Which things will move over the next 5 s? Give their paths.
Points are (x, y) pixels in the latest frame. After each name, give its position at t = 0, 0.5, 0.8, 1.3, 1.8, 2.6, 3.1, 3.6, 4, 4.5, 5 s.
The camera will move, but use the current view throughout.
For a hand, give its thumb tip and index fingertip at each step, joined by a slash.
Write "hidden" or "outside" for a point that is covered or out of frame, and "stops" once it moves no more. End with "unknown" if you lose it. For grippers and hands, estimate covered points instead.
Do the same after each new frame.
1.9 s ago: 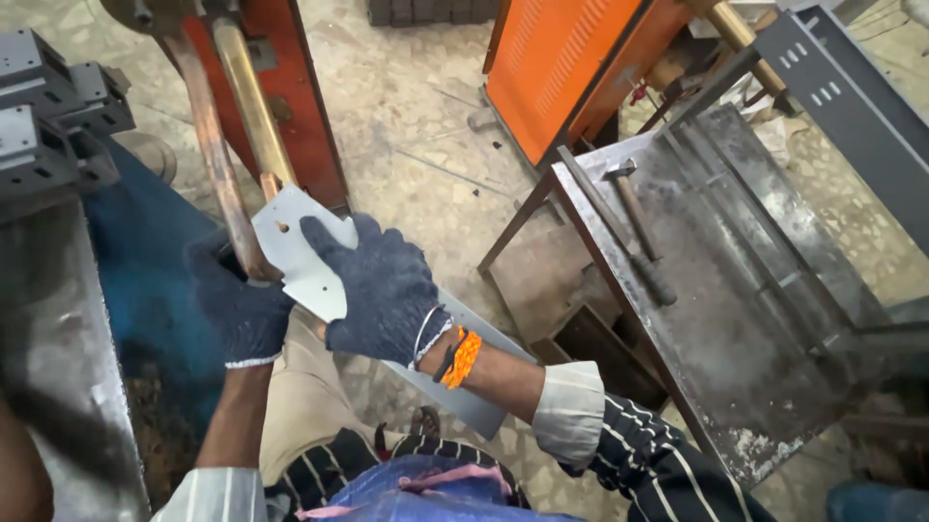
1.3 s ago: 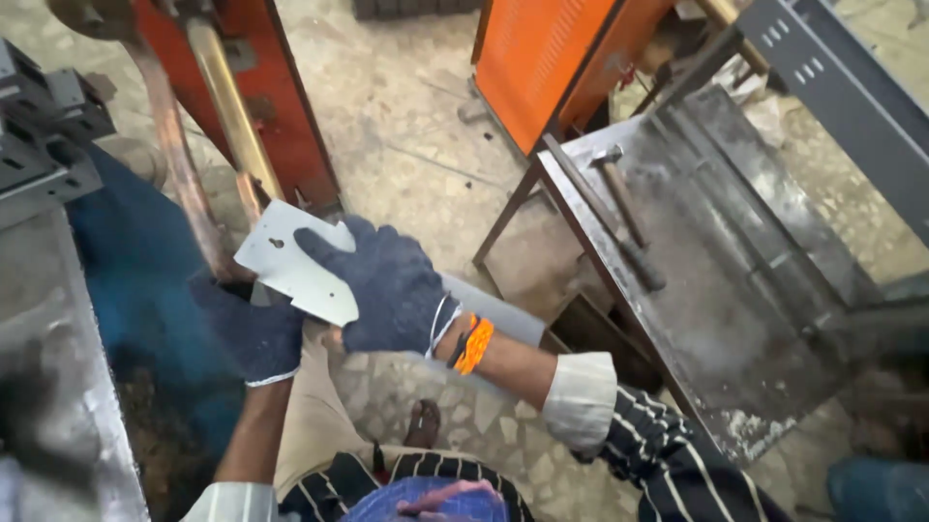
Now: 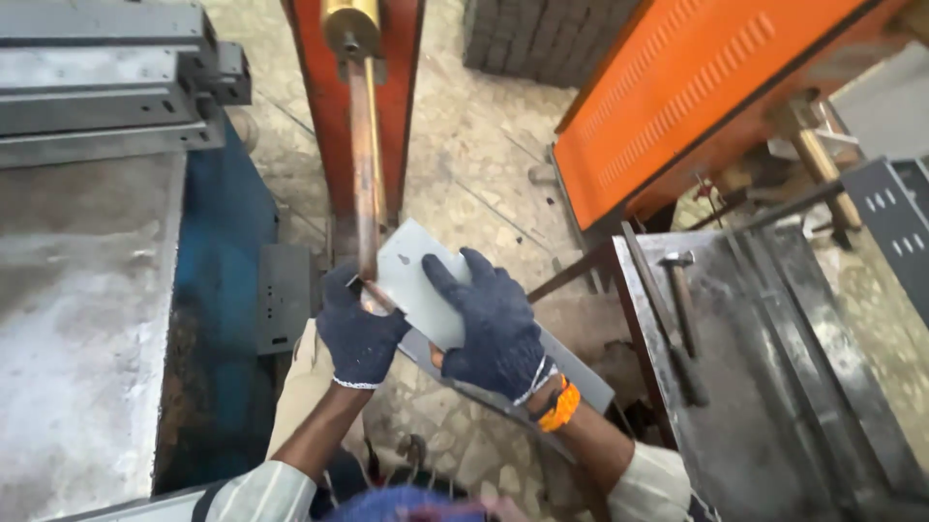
grey sheet-metal frame: (457, 326) (446, 336) (444, 339) (434, 358) (434, 378) (431, 437) (441, 415) (490, 402) (456, 405) (366, 394) (433, 411)
small flat metal strip: hidden hidden hidden hidden hidden hidden (280, 322) (322, 320) (349, 316) (527, 365) hidden
left hand: (412, 297)/(361, 269) (416, 295)/(366, 253) (411, 288)/(363, 251) (408, 290)/(357, 244) (404, 299)/(366, 256) (338, 371)/(339, 347) (273, 351)/(288, 355) (303, 345)/(315, 362) (332, 344)/(340, 352) (493, 391)/(486, 381) (200, 394)/(213, 377)
right hand: (435, 350)/(427, 261) (417, 352)/(427, 256) (416, 350)/(427, 255) (405, 357)/(423, 257) (399, 379)/(432, 279) (400, 468)/(415, 361) (479, 506)/(504, 359) (611, 479)/(647, 325) (651, 460)/(674, 325) (477, 447)/(481, 418) (502, 440)/(522, 420)

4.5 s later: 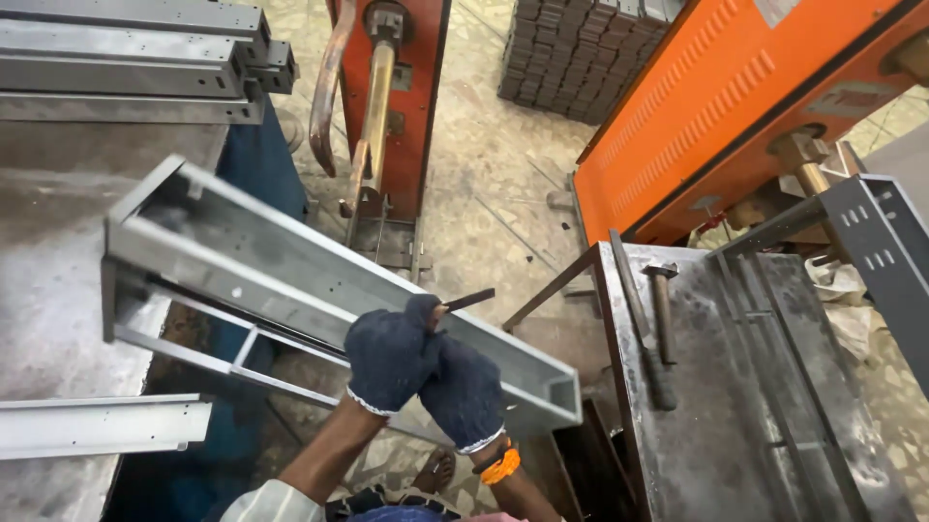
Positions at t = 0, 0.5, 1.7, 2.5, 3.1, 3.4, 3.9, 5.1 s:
grey sheet-metal frame: (327, 304) (375, 315) (317, 370) (273, 319) (324, 342) (380, 346) (491, 339) (533, 322)
hammer: (663, 312) (663, 312) (663, 312) (663, 312) (663, 312) (663, 312) (663, 312) (710, 364)
small flat metal strip: (467, 300) hidden (359, 260) (268, 227) (308, 250) (397, 250) (516, 252) (554, 239)
left hand: (435, 318)/(429, 308) (179, 199)/(193, 207) (337, 268)/(338, 290) (244, 243)/(256, 260) (284, 260)/(298, 269) (374, 256)/(383, 266) (496, 252)/(498, 261) (540, 240)/(535, 256)
right hand: (420, 377)/(428, 352) (447, 382)/(469, 370) (439, 373)/(443, 337) (373, 248)/(370, 233) (409, 281)/(400, 267) (482, 299)/(468, 292) (621, 303)/(582, 298) (709, 352)/(694, 349)

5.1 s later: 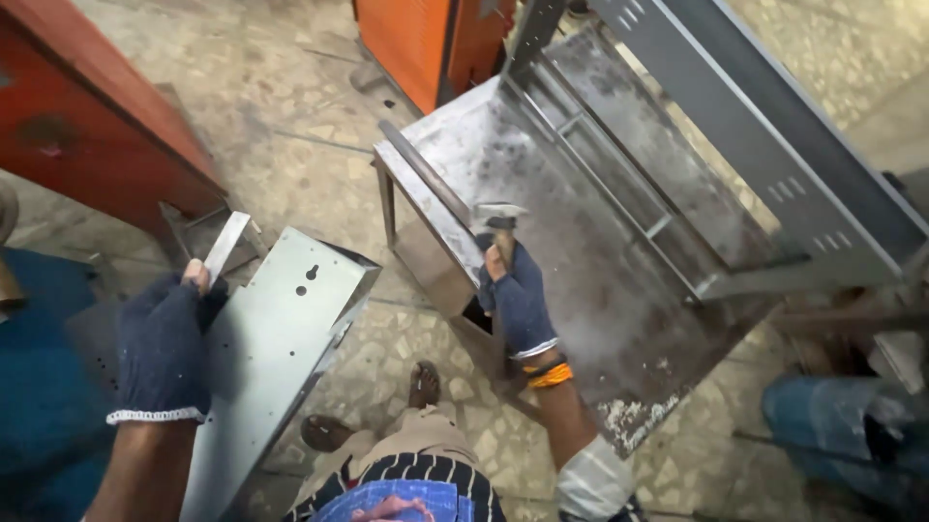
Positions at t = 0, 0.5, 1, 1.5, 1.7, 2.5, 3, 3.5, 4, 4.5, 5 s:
grey sheet-metal frame: (269, 362) (250, 358) (259, 357) (259, 363) (269, 359) (280, 364) (284, 368) (243, 400) (129, 506) outside outside
hammer: (502, 264) (461, 315) (463, 310) (454, 305) (465, 299) (374, 360) (456, 237) (452, 178) stops
small flat metal strip: (225, 246) (255, 228) (268, 229) (271, 238) (259, 235) (211, 245) (204, 265) (173, 292) (23, 386) outside outside
left hand: (197, 268)/(219, 284) (225, 246)/(241, 261) (236, 244)/(252, 256) (240, 251)/(257, 276) (231, 247)/(251, 268) (195, 266)/(219, 278) (183, 288)/(207, 290) (147, 318)/(183, 333) outside/(43, 438) outside outside
right hand: (495, 252)/(486, 251) (449, 297)/(436, 266) (450, 295)/(437, 276) (438, 296)/(429, 277) (436, 293)/(433, 276) (386, 301)/(369, 312) (443, 209)/(443, 210) (373, 234)/(364, 206) (223, 348)/(219, 332) outside/(12, 453) outside

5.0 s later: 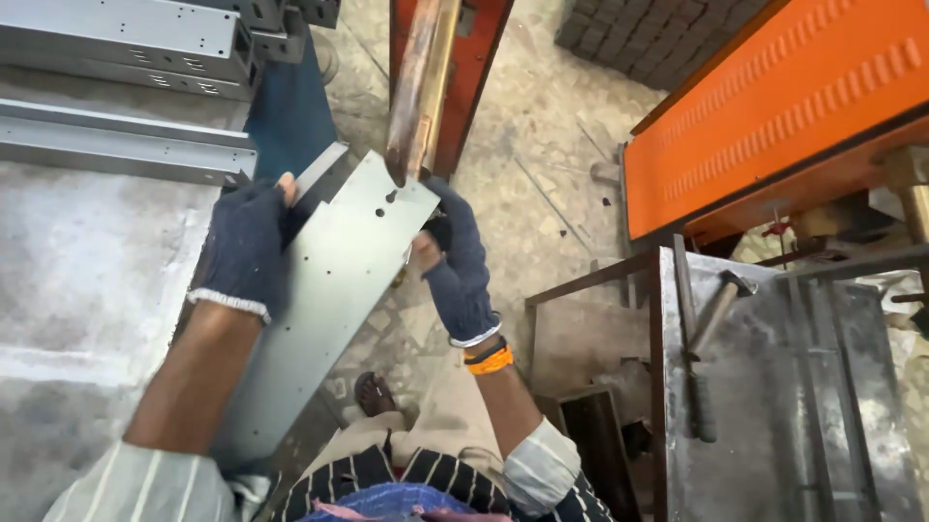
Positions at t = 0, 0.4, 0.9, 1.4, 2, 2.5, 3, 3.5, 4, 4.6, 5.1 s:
grey sheet-metal frame: (319, 297) (332, 293) (324, 281) (319, 285) (333, 279) (326, 278) (320, 280) (315, 285) (314, 288) (302, 298) (308, 290)
small flat metal strip: (318, 171) (320, 159) (306, 153) (351, 235) (448, 184) (435, 177) hidden hidden hidden hidden hidden
left hand: (285, 180)/(293, 208) (292, 165)/(301, 184) (283, 162)/(293, 186) (319, 239)/(332, 232) (359, 209)/(343, 153) (356, 202)/(343, 155) (358, 200)/(346, 150) (355, 198)/(343, 155) (357, 195)/(346, 152) (345, 208)/(335, 159) (347, 210)/(336, 169)
right hand: (414, 236)/(435, 185) (385, 259)/(426, 169) (378, 254)/(422, 167) (361, 250)/(382, 217) (465, 202)/(459, 190) (453, 202)/(447, 172) (435, 160)/(418, 154) (415, 200)/(425, 154) (383, 210)/(427, 157) (374, 224)/(415, 169) (387, 229)/(421, 168)

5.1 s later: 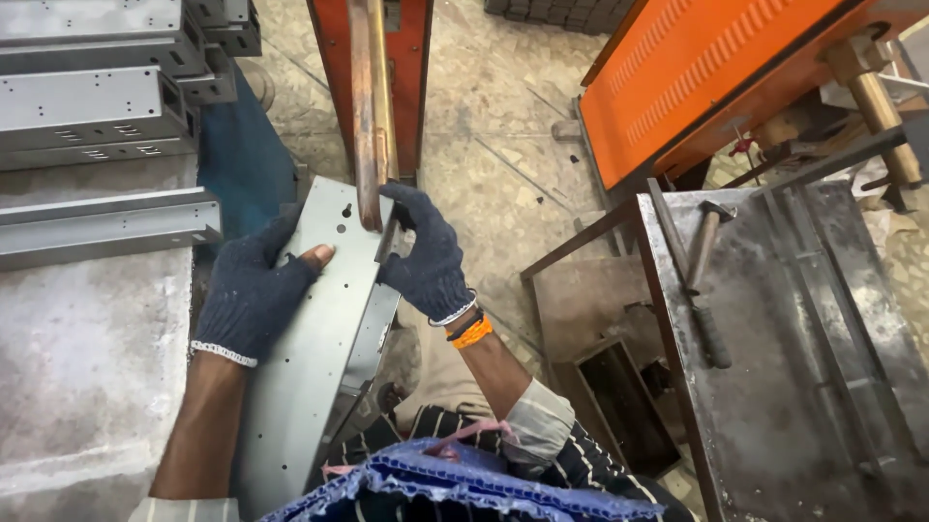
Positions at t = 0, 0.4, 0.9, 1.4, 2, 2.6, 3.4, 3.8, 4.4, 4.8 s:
grey sheet-metal frame: (312, 336) (315, 341) (315, 342) (310, 341) (304, 345) (303, 329) (302, 304) (235, 289) (231, 285) (242, 301)
left hand: (327, 251)/(305, 213) (327, 258)/(307, 217) (331, 257)/(310, 209) (331, 255)/(314, 208) (327, 261)/(315, 224) (330, 235)/(315, 191) (325, 215)/(298, 172) (316, 198)/(288, 210) (321, 197)/(290, 216) (323, 204)/(291, 224)
right hand: (370, 257)/(386, 191) (389, 241)/(383, 198) (393, 216)/(386, 199) (363, 271)/(391, 197) (361, 268)/(391, 204) (363, 243)/(389, 182) (385, 256)/(405, 187) (379, 294)/(392, 225) (396, 255)/(395, 228) (410, 257)/(405, 231)

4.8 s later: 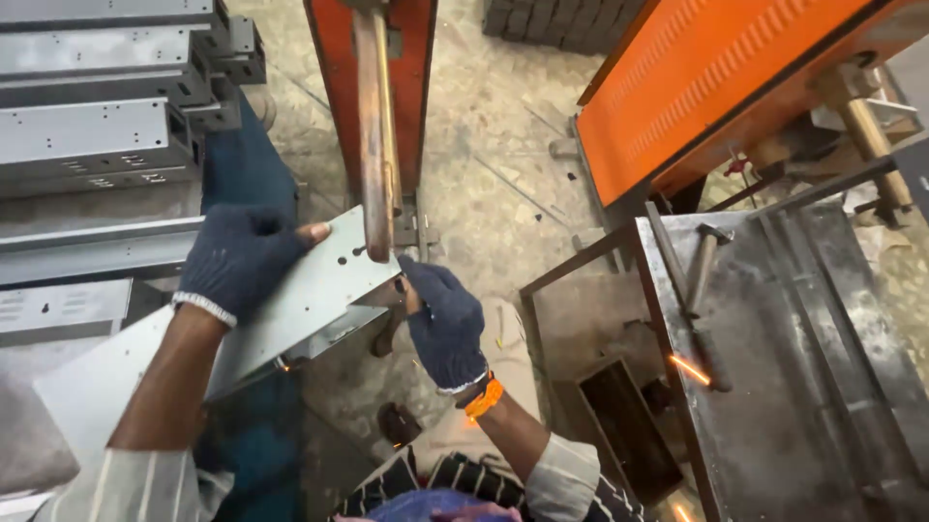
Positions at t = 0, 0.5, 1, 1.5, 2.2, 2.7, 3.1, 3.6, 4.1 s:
grey sheet-metal frame: (239, 334) (250, 391) (327, 472) (395, 418) (463, 345) (481, 329) (485, 329) (475, 340) (465, 360)
hammer: (700, 268) (700, 268) (700, 268) (700, 268) (690, 250) (634, 276) (635, 278) (603, 290) (687, 255)
small flat metal strip: hidden (419, 287) (415, 296) (412, 304) (430, 266) (449, 258) (444, 259) (432, 269) (431, 296)
left hand: (321, 233)/(289, 253) (309, 268)/(285, 296) (387, 347)/(349, 300) (414, 317)/(404, 315) (450, 258)/(439, 248) (469, 242)/(460, 227) (466, 244)/(457, 232) (458, 254)/(447, 245) (456, 285)/(443, 278)
right hand: (408, 285)/(403, 259) (429, 311)/(427, 293) (455, 301)/(452, 288) (563, 281)/(564, 266) (671, 265)/(682, 266) (604, 269)/(593, 278) (596, 263)/(575, 265) (574, 275)/(557, 281) (651, 263)/(666, 241)

